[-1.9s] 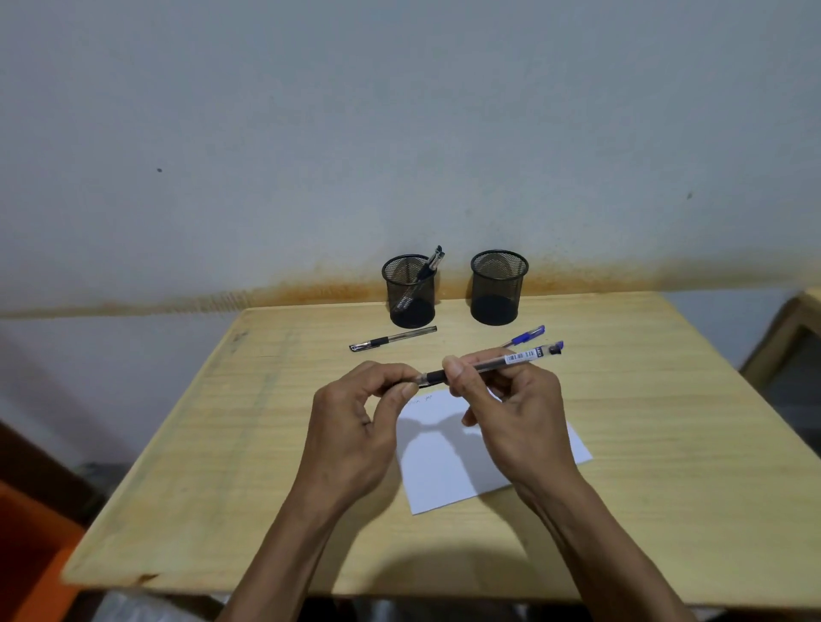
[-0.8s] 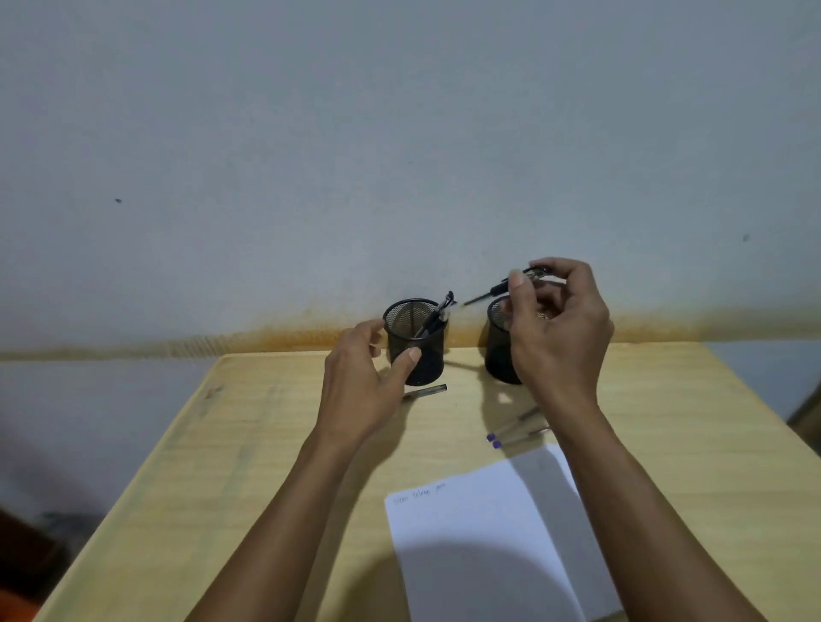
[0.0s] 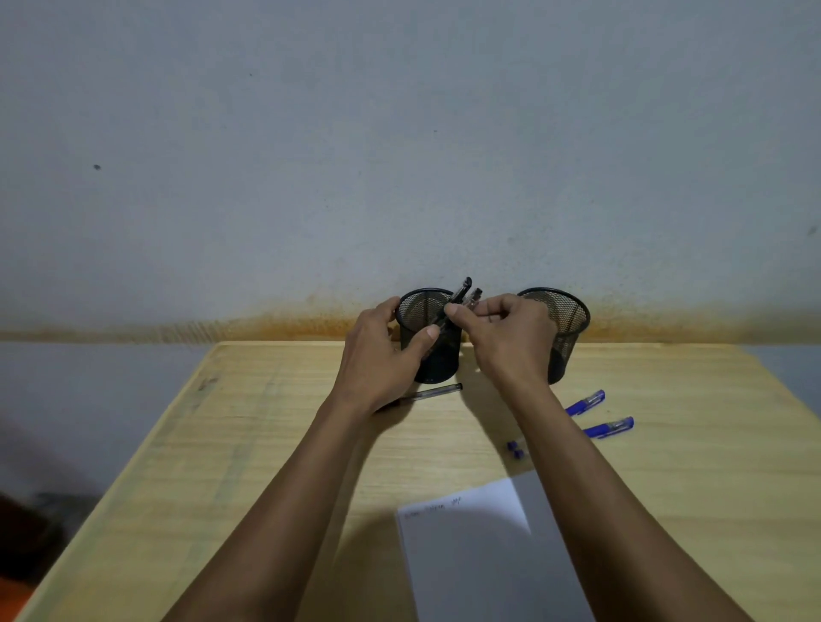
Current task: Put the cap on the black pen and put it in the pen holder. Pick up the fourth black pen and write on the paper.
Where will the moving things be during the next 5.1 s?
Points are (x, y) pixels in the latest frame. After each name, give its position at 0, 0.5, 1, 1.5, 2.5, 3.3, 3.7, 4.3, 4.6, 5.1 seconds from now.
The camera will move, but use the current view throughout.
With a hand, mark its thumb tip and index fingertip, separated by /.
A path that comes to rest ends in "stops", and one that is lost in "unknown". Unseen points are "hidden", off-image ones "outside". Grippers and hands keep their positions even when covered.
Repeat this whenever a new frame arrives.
black pen: (418, 394) (413, 398) (432, 423) (568, 492) (620, 503) (556, 474) (546, 488) (540, 484) (544, 486) (549, 484)
clear pen cap with black clip: hidden hidden (370, 432) (484, 541) (417, 433) (407, 441) stops
left hand: (432, 326)/(397, 293) (426, 331)/(390, 301) (393, 430)/(396, 418) (489, 552)/(495, 540) (404, 433)/(405, 446) (458, 543)/(452, 497) (453, 539)/(441, 504) stops
right hand: (450, 298)/(471, 314) (421, 389)/(421, 385) (447, 417)/(455, 419) (535, 487)/(526, 497) (537, 498)/(550, 492) (485, 496)/(491, 485) (483, 505)/(497, 505) (481, 499)/(495, 504) (485, 500)/(501, 506) (488, 506)/(508, 511)

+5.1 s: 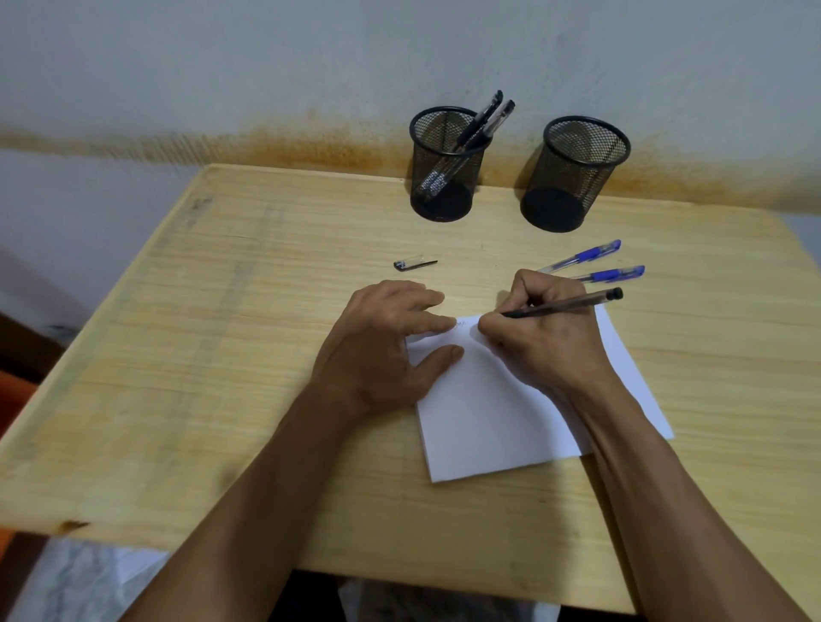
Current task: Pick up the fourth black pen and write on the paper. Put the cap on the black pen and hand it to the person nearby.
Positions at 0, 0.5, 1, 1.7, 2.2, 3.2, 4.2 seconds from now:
black pen: (554, 307) (562, 311) (567, 309) (576, 271) (670, 324) outside hidden
clear pen cap with black clip: (414, 263) (414, 263) (421, 268) (449, 258) (521, 347) outside hidden
left hand: (456, 349)/(447, 325) (453, 343)/(442, 319) (418, 292)/(415, 271) (433, 266)/(444, 274) (495, 351)/(514, 350) (777, 440)/(769, 395) outside
right hand: (489, 326)/(509, 327) (496, 320)/(510, 324) (505, 303)/(510, 293) (537, 271)/(550, 263) (629, 308)/(606, 319) outside outside

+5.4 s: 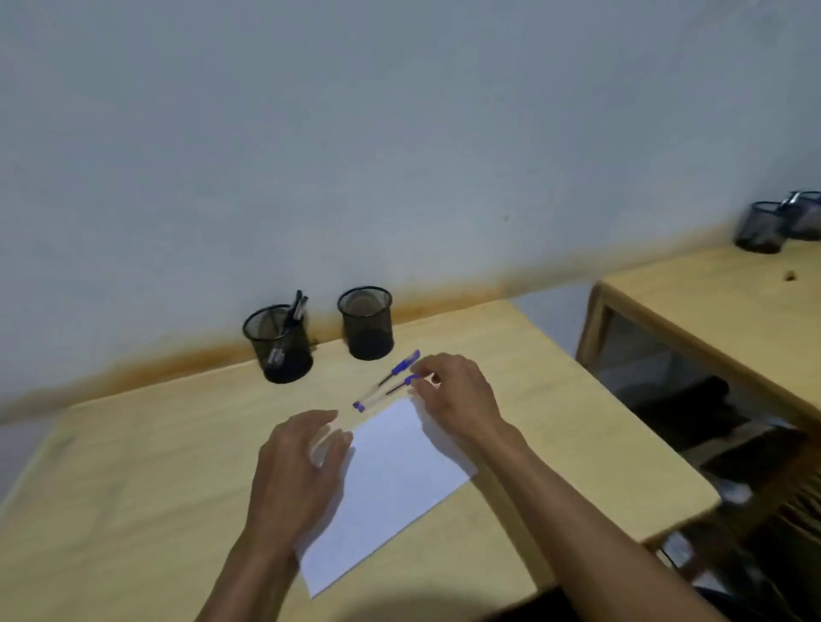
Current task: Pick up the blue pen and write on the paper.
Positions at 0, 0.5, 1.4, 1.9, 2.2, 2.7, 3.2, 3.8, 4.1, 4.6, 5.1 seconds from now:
blue pen: (396, 387) (398, 387) (391, 403) (396, 379) (393, 381) (392, 406) (384, 419) stops
blue pen cap: hidden hidden (352, 434) (254, 428) (279, 414) (265, 415) stops
left hand: (344, 435)/(336, 415) (305, 469)/(289, 454) (351, 443)/(350, 441) (242, 437)/(245, 450) (269, 412)/(268, 427) (304, 474)/(295, 456) (307, 477)/(305, 456) stops
right hand: (418, 375)/(412, 371) (416, 387)/(406, 378) (378, 397)/(377, 410) (362, 387)/(380, 376) (351, 397)/(362, 389) (339, 433)/(345, 422) (335, 444)/(344, 440) (333, 444)/(346, 440) stops

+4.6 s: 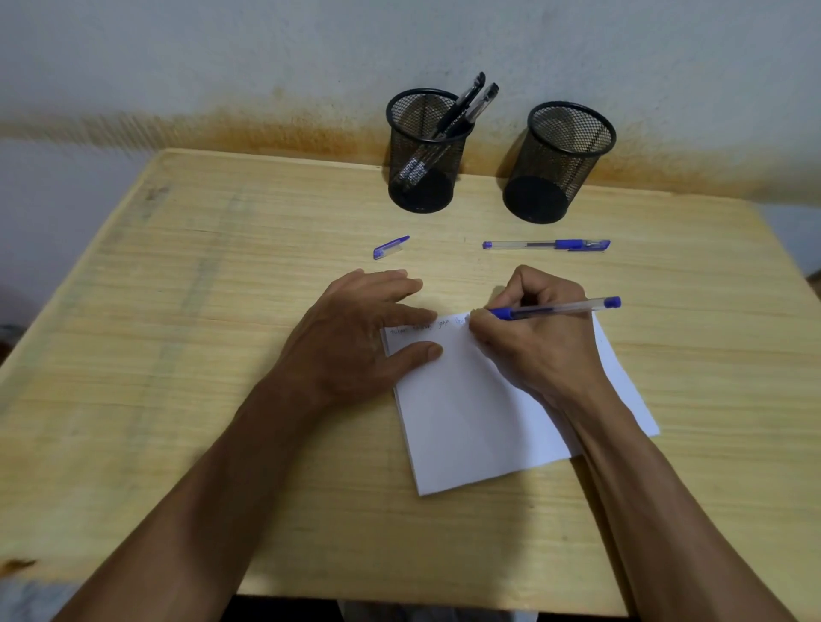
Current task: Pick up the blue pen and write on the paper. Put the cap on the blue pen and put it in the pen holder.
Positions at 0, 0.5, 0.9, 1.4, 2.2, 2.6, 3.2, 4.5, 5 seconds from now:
blue pen: (546, 309) (546, 311) (550, 309) (565, 306) (602, 269) (689, 291) (612, 284) (696, 72) (585, 143)
blue pen cap: (390, 246) (390, 246) (390, 246) (390, 246) (426, 257) (498, 323) (523, 345) (820, 13) (633, 105)
left hand: (435, 349)/(430, 317) (437, 349)/(430, 316) (435, 348)/(429, 314) (383, 262)/(369, 238) (419, 269)/(424, 275) (500, 339)/(506, 327) (529, 357)/(538, 341) (608, 163)/(550, 106) (601, 139)/(547, 108)
right hand: (478, 318)/(497, 319) (481, 322)/(500, 324) (484, 320)/(501, 322) (505, 301)/(519, 305) (572, 272)/(578, 254) (676, 310)/(653, 321) (600, 319)/(587, 330) (785, 11)/(767, 51) (618, 103)/(617, 126)

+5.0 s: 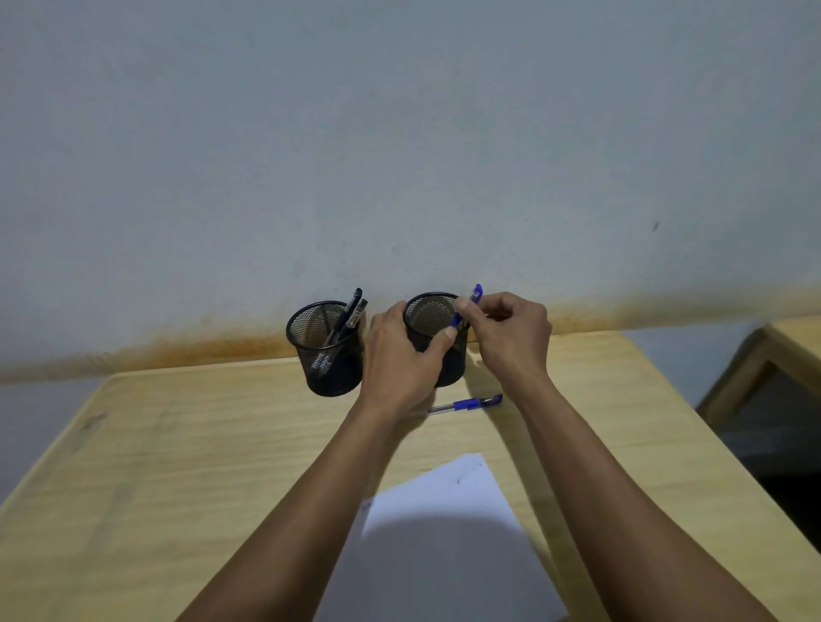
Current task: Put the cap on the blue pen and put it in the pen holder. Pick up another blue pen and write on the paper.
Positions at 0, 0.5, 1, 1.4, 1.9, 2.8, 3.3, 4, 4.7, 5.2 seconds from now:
blue pen: (450, 408) (448, 409) (433, 398) (467, 567) outside (524, 534) (510, 516) (429, 500) stops
blue pen cap: (490, 400) (491, 399) (454, 458) (398, 549) outside (299, 458) (293, 459) (284, 460) stops
left hand: (452, 327)/(413, 305) (453, 330)/(408, 304) (396, 417)/(367, 381) (395, 565)/(400, 534) outside (298, 463)/(289, 482) (319, 495)/(305, 460) (353, 546)/(345, 507) stops
right hand: (461, 296)/(469, 310) (461, 395)/(465, 388) (457, 407)/(447, 389) (419, 535)/(434, 528) (404, 560)/(402, 597) (495, 484)/(497, 514) (494, 463)/(486, 478) (395, 507)/(409, 502) stops

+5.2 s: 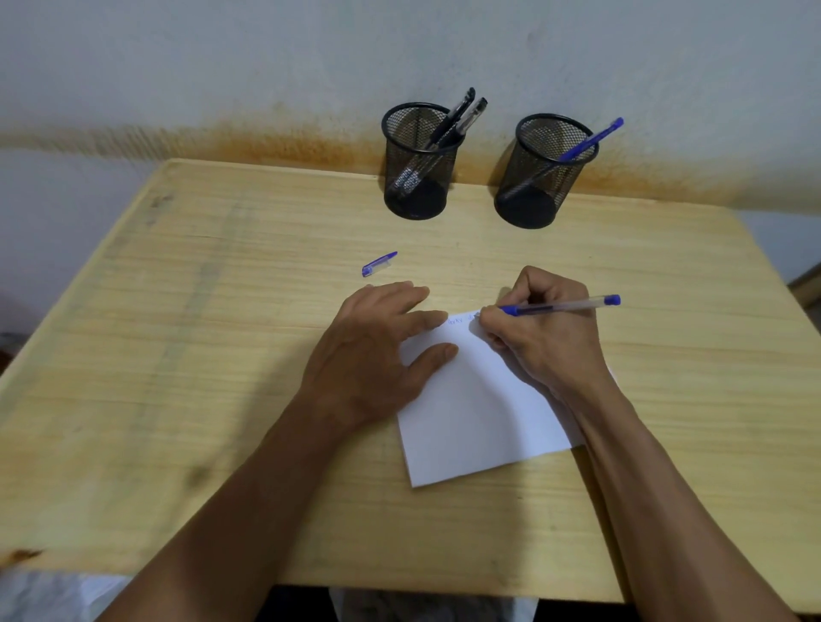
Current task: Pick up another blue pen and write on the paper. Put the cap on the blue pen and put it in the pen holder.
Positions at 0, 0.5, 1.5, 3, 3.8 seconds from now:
blue pen: (550, 307) (556, 308) (569, 304) (594, 285) (741, 341)
blue pen cap: (380, 263) (380, 263) (380, 263) (436, 269) (546, 375)
left hand: (447, 348)/(436, 322) (447, 348)/(436, 322) (447, 347)/(436, 320) (398, 276)/(414, 288) (494, 370)/(514, 377)
right hand: (487, 322)/(510, 322) (491, 324)/(511, 324) (501, 319)/(524, 322) (545, 273)/(547, 259) (676, 348)/(631, 335)

